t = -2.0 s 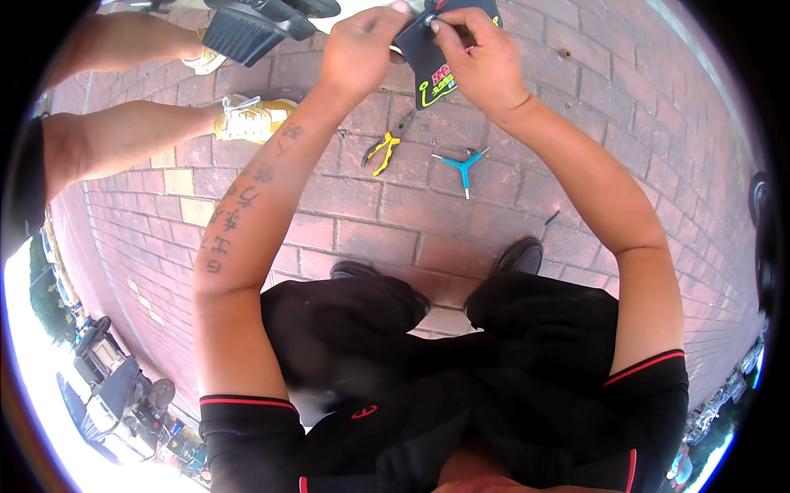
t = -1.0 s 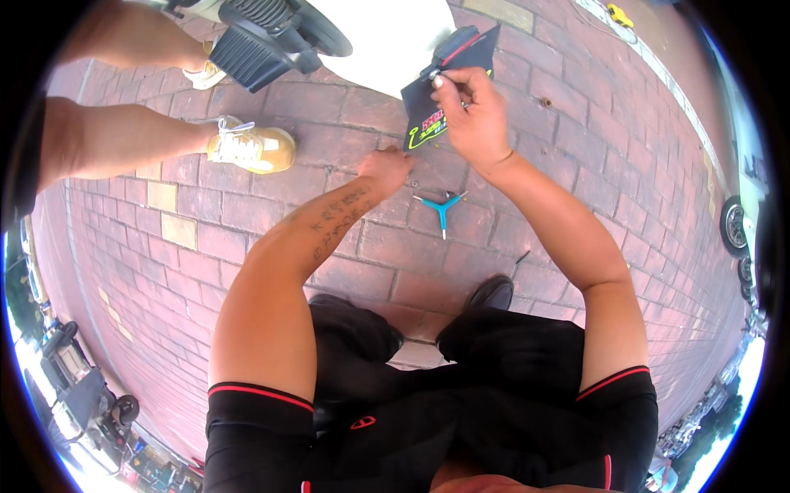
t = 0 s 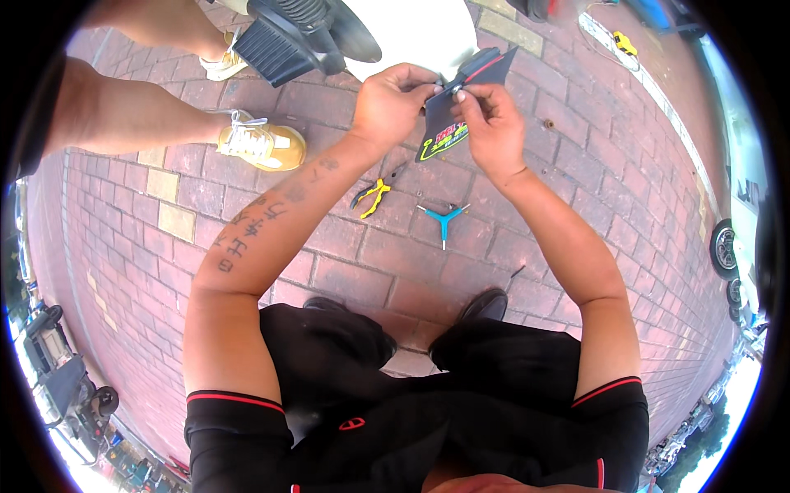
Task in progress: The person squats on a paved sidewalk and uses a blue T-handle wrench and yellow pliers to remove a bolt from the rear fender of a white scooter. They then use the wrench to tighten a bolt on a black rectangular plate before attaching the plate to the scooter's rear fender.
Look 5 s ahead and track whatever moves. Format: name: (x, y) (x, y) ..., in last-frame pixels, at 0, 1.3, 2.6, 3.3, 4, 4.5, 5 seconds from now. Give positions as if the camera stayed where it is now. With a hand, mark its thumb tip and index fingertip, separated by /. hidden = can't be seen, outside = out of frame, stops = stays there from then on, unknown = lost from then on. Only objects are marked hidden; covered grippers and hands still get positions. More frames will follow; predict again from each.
black plate with colorful lettering: (447, 113) (449, 116) (464, 101) (464, 100) (453, 114) stops
small silver bolt: (458, 92) (458, 92) (477, 101) (478, 103) (471, 102) stops
left hand: (435, 87)/(435, 84) (443, 80)/(449, 83) (456, 87)/(457, 97) (449, 87)/(455, 91) stops
right hand: (459, 96)/(464, 95) (463, 97)/(465, 92) (479, 103)/(479, 99) (477, 107)/(479, 102) (472, 105)/(474, 101) (465, 106)/(471, 103) (465, 104)/(472, 102)

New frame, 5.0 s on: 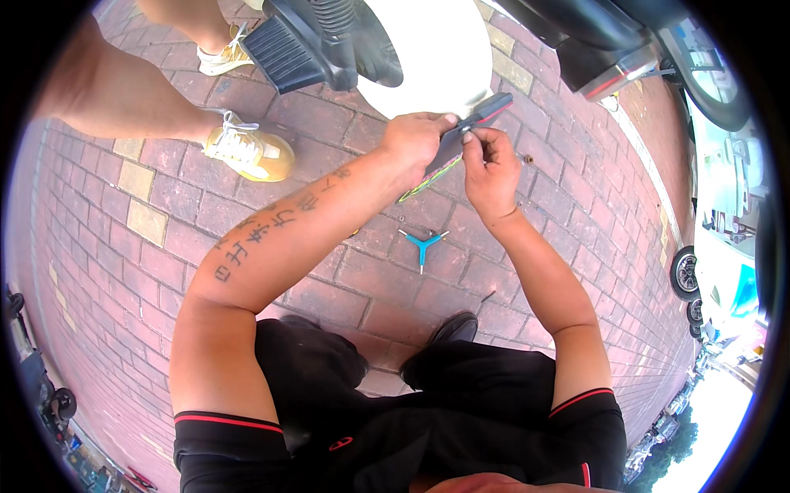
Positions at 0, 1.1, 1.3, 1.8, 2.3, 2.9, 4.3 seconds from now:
blue three-way wrench: (422, 244) (422, 244) (422, 244) (422, 244) (422, 244) (420, 247) (500, 178)
small silver bolt: (467, 133) (469, 137) (470, 136) (462, 135) (449, 129) stops
left hand: (454, 115)/(459, 126) (459, 118)/(462, 127) (459, 121)/(463, 131) (454, 117)/(458, 130) (434, 109)/(439, 113) stops
right hand: (466, 139)/(472, 137) (471, 143)/(476, 143) (473, 140)/(470, 146) (465, 136)/(459, 139) (461, 203)/(461, 198) (423, 250)/(420, 238) (489, 178)/(496, 172)

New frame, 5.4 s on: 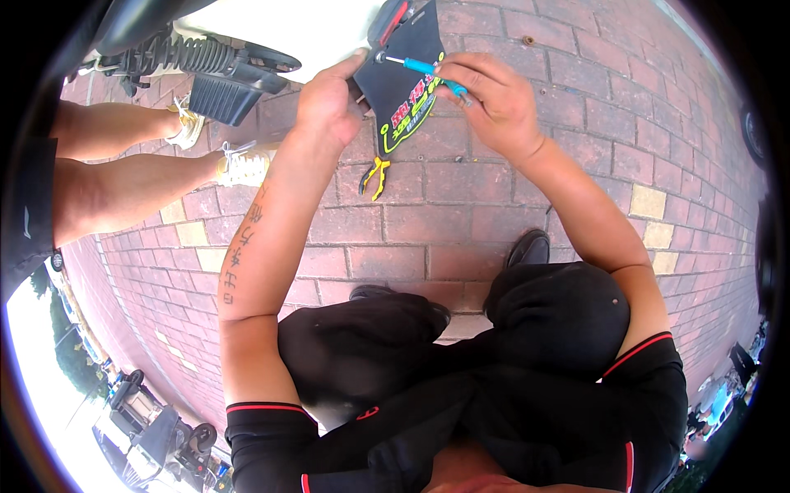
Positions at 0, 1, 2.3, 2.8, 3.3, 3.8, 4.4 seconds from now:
right hand: (449, 88)/(443, 73) (440, 77)/(441, 66) (451, 56)/(486, 38) (467, 83)/(466, 44) (476, 66)/(474, 81) (474, 82)/(477, 77) (469, 78)/(467, 95)

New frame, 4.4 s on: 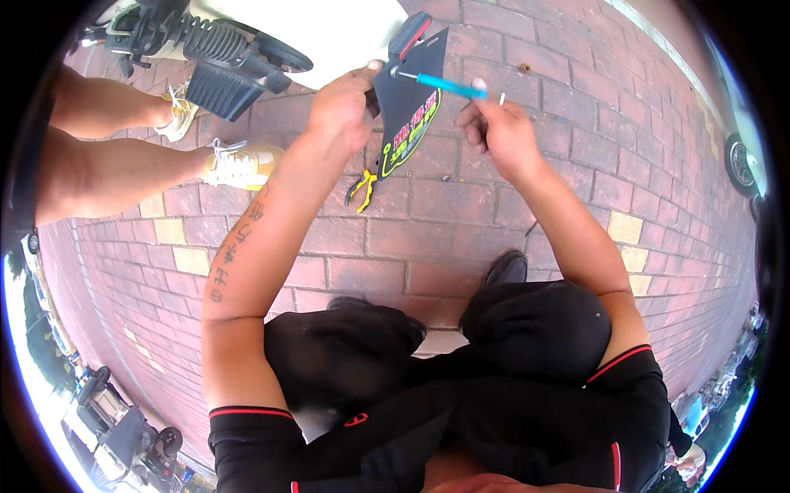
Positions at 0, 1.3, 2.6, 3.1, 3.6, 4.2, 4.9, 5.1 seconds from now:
black plate with colorful lettering: (409, 104) (405, 104) (399, 97) (387, 99) stops
blue three-way wrench: (459, 90) (454, 100) (485, 152) (500, 184) stops
small silver bolt: (446, 177) (446, 177) (446, 177) (446, 159) (446, 139) (461, 68) (426, 49) (423, 47)
left hand: (375, 62)/(388, 65) (369, 61)/(381, 64) (352, 74)/(368, 73) (373, 201)/(367, 199) (402, 182)/(402, 172) (414, 181)/(417, 175) (434, 171)/(433, 166) (430, 167)/(429, 163)
right hand: (472, 102)/(468, 118) (471, 103)/(471, 102) (480, 150)/(483, 153) (447, 181)/(443, 175) (447, 141)/(448, 136) (455, 72)/(457, 65) (427, 50)/(436, 49) (422, 49)/(434, 48)

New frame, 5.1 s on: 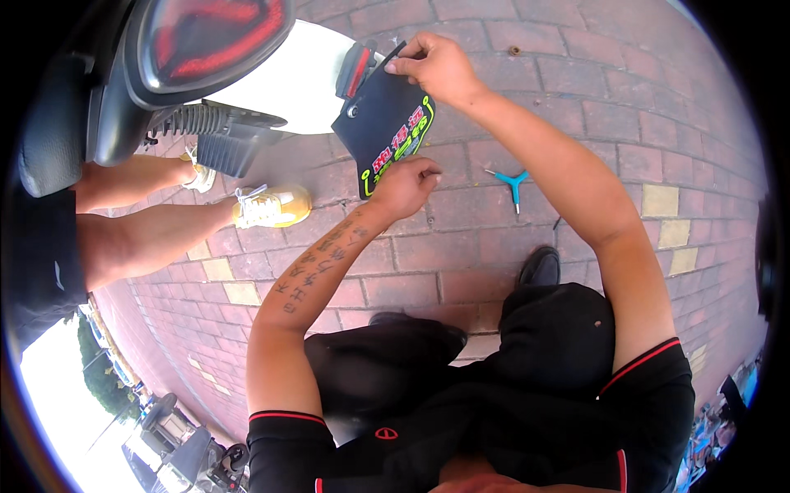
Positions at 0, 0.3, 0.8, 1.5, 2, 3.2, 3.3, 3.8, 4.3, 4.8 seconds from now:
black plate with colorful lettering: (384, 123) (390, 123) (389, 103) (391, 131) (397, 98) (379, 146) (375, 149) (380, 140) (397, 128) (392, 121)
left hand: (437, 179)/(436, 175) (445, 185)/(447, 178) (418, 144)/(418, 134) (346, 133)/(334, 119) (350, 138)/(342, 131) (338, 182)/(329, 181) (339, 183)/(328, 183) (375, 99)/(382, 100) (376, 94)/(382, 98) (376, 81)/(389, 80)
right hand: (389, 68)/(403, 62) (394, 65)/(403, 63) (394, 69)/(403, 63) (394, 66)/(397, 55) (404, 61)/(396, 43) (379, 88)/(366, 70) (382, 88)/(367, 70) (386, 82)/(374, 65) (401, 60)/(396, 61) (412, 57)/(409, 59)

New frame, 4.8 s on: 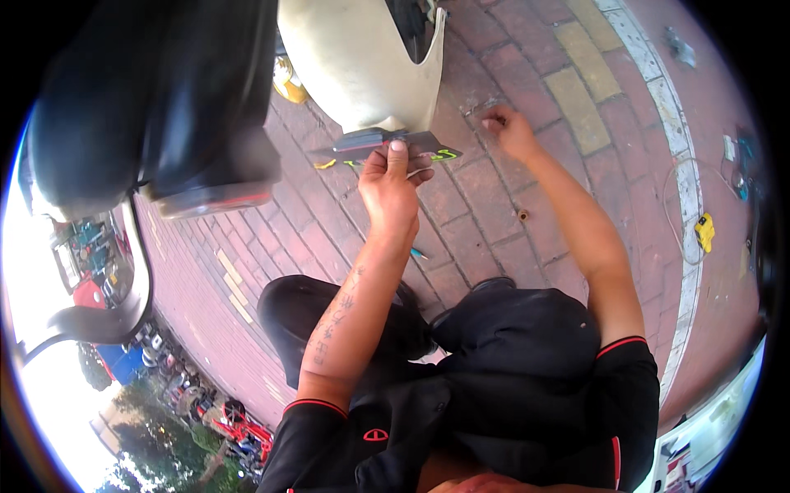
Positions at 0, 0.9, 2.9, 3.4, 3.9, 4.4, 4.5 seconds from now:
left hand: (394, 143)/(405, 148) (407, 131)/(414, 137) (401, 151)/(393, 152) stops
right hand: (484, 123)/(482, 119) (406, 111)/(410, 117) (394, 127)/(396, 137) (396, 127)/(397, 139) stops

